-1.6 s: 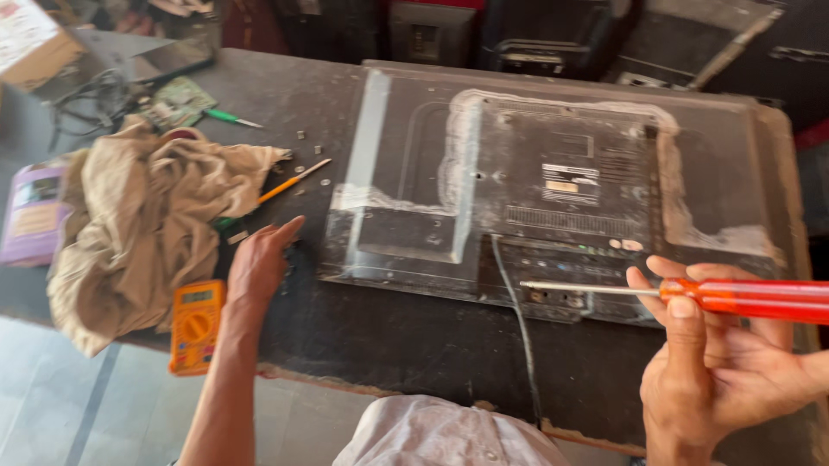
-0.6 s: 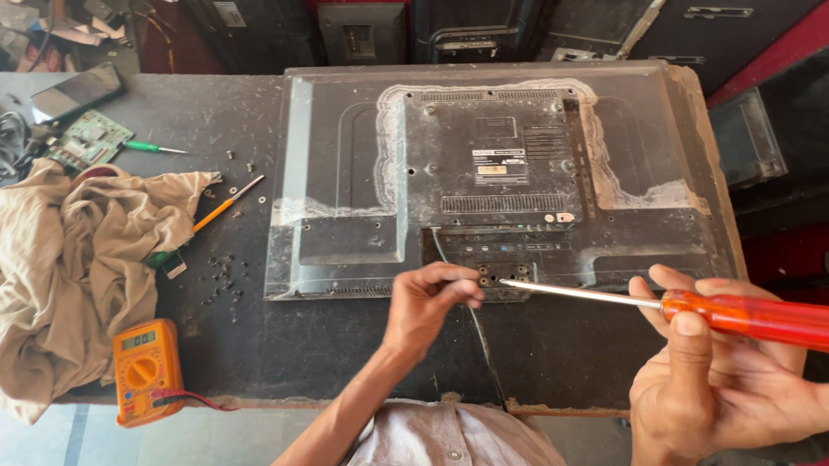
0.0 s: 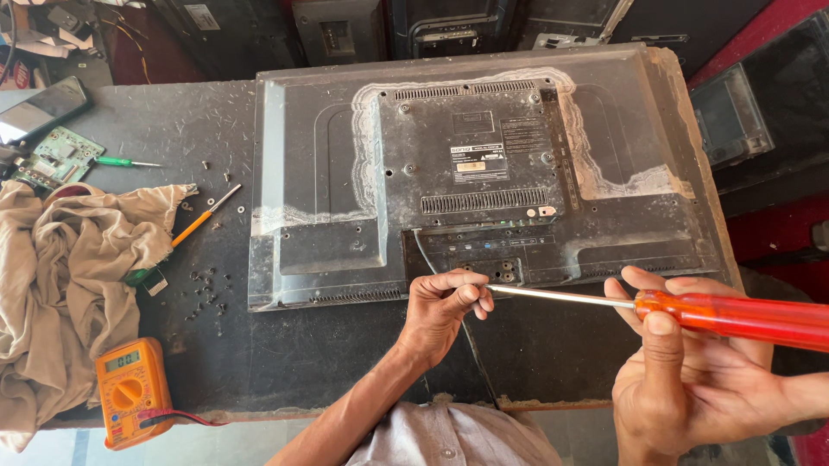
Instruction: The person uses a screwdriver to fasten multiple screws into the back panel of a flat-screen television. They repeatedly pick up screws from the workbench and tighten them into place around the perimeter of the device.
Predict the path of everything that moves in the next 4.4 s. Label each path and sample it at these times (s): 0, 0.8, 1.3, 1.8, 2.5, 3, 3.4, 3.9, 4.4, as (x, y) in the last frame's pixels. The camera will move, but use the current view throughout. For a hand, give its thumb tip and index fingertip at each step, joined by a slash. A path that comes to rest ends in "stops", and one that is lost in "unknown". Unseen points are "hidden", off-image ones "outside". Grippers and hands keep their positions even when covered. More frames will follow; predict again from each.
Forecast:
red-handled screwdriver: (674, 308) (652, 294) (658, 236) (619, 206) (584, 177) (583, 177) (571, 171) (572, 167) (578, 175)
small black screw: (487, 287) (493, 284) (514, 244) (522, 229) hidden hidden hidden hidden hidden
left hand: (475, 289)/(483, 281) (484, 284)/(493, 281) (509, 303)/(500, 245) (498, 308)/(505, 253) (520, 257)/(522, 212) (534, 226)/(540, 209) (525, 224)/(535, 213) stops
right hand: (659, 313)/outside (627, 289)/(663, 275) (637, 242)/(751, 233) (600, 206)/(710, 189) (553, 185)/(628, 124) (549, 179)/(599, 111) (548, 177)/(588, 102) (545, 175)/(585, 105) (551, 181)/(606, 113)

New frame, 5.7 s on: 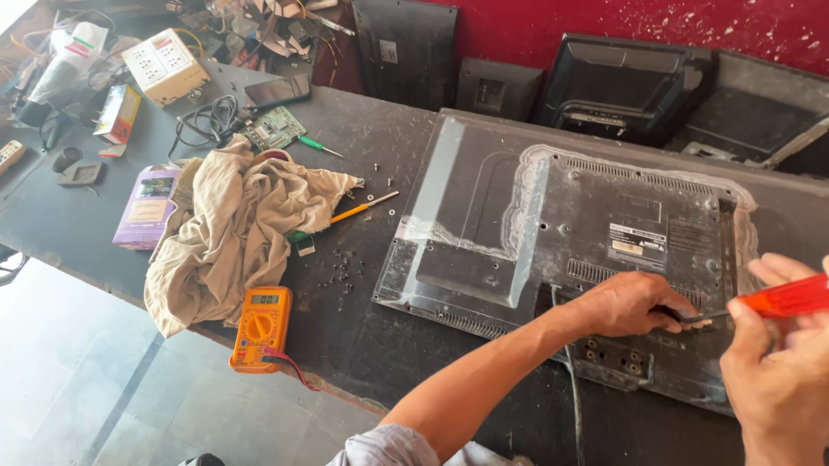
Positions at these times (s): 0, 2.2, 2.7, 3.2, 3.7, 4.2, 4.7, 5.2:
red-handled screwdriver: (764, 303) (665, 308) (520, 322) (503, 331) (495, 323) (553, 301) (689, 225) (733, 264)
small black screw: hidden hidden hidden (397, 317) (381, 304) (423, 286) (541, 189) (573, 223)
left hand: (681, 330)/(707, 315) (308, 288)/(319, 263) (361, 311)/(367, 308) (380, 311)/(389, 307) (388, 310)/(398, 308) (426, 292)/(433, 292) (543, 237)/(521, 194) (570, 230)/(525, 175)
right hand: (745, 312)/(759, 290) (647, 292)/(664, 287) (516, 314)/(537, 299) (495, 316)/(523, 302) (486, 313)/(515, 294) (547, 293)/(568, 281) (696, 216)/(730, 204) (786, 229)/(747, 237)

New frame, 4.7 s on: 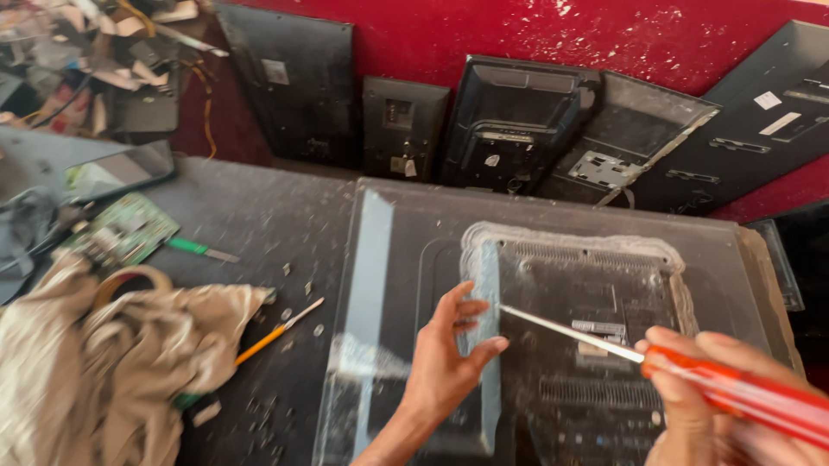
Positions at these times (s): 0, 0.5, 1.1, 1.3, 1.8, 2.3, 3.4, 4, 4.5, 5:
red-handled screwdriver: (676, 369) (672, 326) (654, 347) (634, 325) (590, 286) (564, 197) (551, 175) (556, 175) (544, 176) (563, 178)
small black screw: (500, 307) (514, 282) (506, 307) (504, 294) (504, 266) hidden hidden hidden hidden hidden
left hand: (503, 344)/(467, 284) (522, 314)/(464, 251) (533, 324)/(458, 270) (534, 325)/(462, 271) (531, 323)/(468, 264) (528, 307)/(484, 246) (520, 278)/(485, 227) (522, 277)/(484, 226) (523, 278)/(485, 226) (529, 273)/(487, 220)
right hand: (683, 360)/(715, 347) (714, 293)/(677, 292) (699, 304)/(641, 314) (674, 286)/(621, 296) (587, 295)/(592, 263) (555, 204)/(607, 151) (534, 170)/(559, 109) (542, 175)/(580, 115) (532, 178)/(561, 119) (551, 178)/(575, 148)

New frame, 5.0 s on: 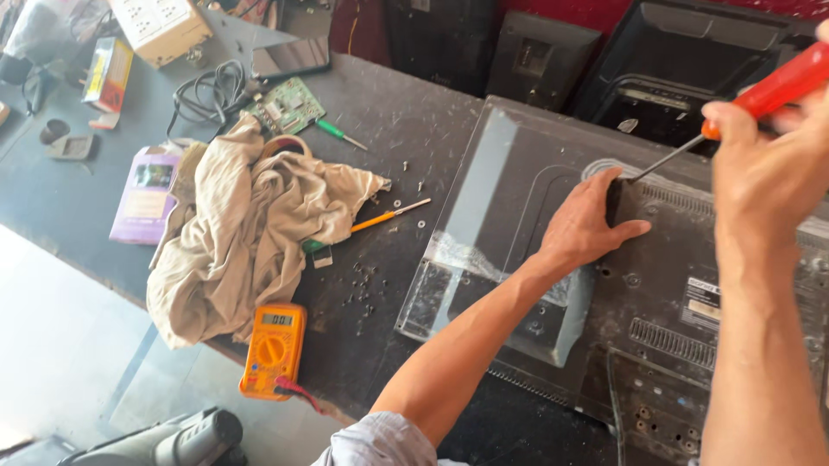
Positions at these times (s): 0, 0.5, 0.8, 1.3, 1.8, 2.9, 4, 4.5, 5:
red-handled screwdriver: (741, 110) (723, 123) (719, 123) (734, 103) (726, 102) (721, 103) (716, 106) (715, 97) (778, 72)
left hand: (651, 226)/(617, 161) (367, 287)/(373, 267) (359, 327)/(346, 298) (372, 314)/(372, 302) (365, 318)/(368, 308) (318, 319)/(315, 308) (330, 314)/(328, 304) (343, 311)/(341, 298) (443, 279)/(452, 271)
right hand: (723, 109)/(773, 72) (745, 121)/(751, 95) (737, 127)/(737, 109) (729, 117)/(746, 97) (730, 121)/(775, 63) (727, 109)/(759, 57) (702, 98)/(768, 29) (701, 99)/(764, 27) (775, 59)/outside

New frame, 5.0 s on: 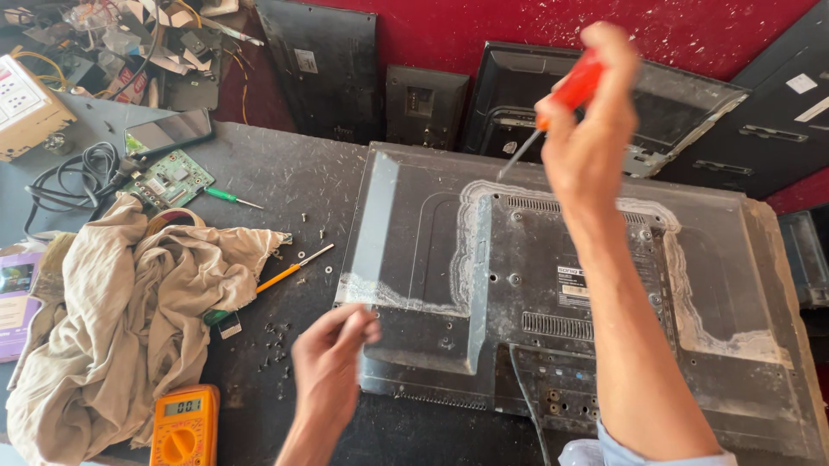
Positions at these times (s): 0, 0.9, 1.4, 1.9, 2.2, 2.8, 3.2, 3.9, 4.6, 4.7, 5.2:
red-handled screwdriver: (557, 104) (669, 355) outside outside outside (806, 181) (776, 181) (754, 176) (749, 167) (752, 163) (749, 159)
small black screw: hidden (451, 310) (562, 373) (787, 260) (747, 206) (708, 194) (705, 196) hidden hidden hidden hidden
left hand: (358, 318)/(365, 309) (444, 312)/(455, 304) (509, 350)/(517, 341) (661, 295)/(628, 228) (657, 257)/(632, 195) (652, 268)/(638, 212) (651, 265)/(648, 219) (650, 262)/(635, 213) (647, 266)/(642, 204) (652, 267)/(634, 195) (642, 269)/(632, 201)
right hand: (555, 94)/(592, 40) (700, 374)/outside outside outside outside (800, 185)/outside (764, 181)/outside (719, 180)/(793, 122) (718, 170)/(785, 109) (713, 165)/(787, 104) (723, 162)/(781, 108)

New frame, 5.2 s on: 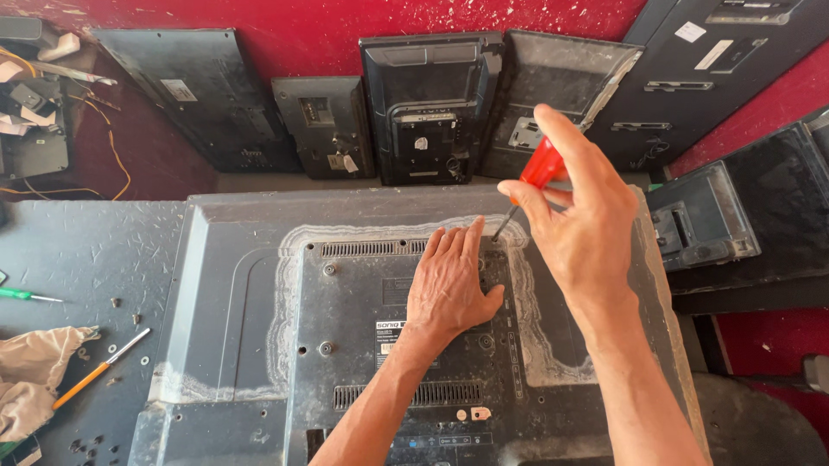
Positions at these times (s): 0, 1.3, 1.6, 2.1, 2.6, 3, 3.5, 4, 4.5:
left hand: (499, 289)/(474, 217) (493, 282)/(480, 221) (492, 283)/(475, 217) (493, 280)/(477, 224) (494, 282)/(482, 225) (494, 281)/(489, 227) (495, 280)/(476, 215) (498, 279)/(475, 213) (496, 281)/(483, 218)
right hand: (513, 183)/(544, 118) (523, 182)/(531, 126) (518, 175)/(544, 128) (522, 176)/(550, 131) (523, 176)/(543, 121) (533, 174)/(562, 116) (517, 178)/(540, 128) (521, 177)/(542, 119) (524, 173)/(558, 115)

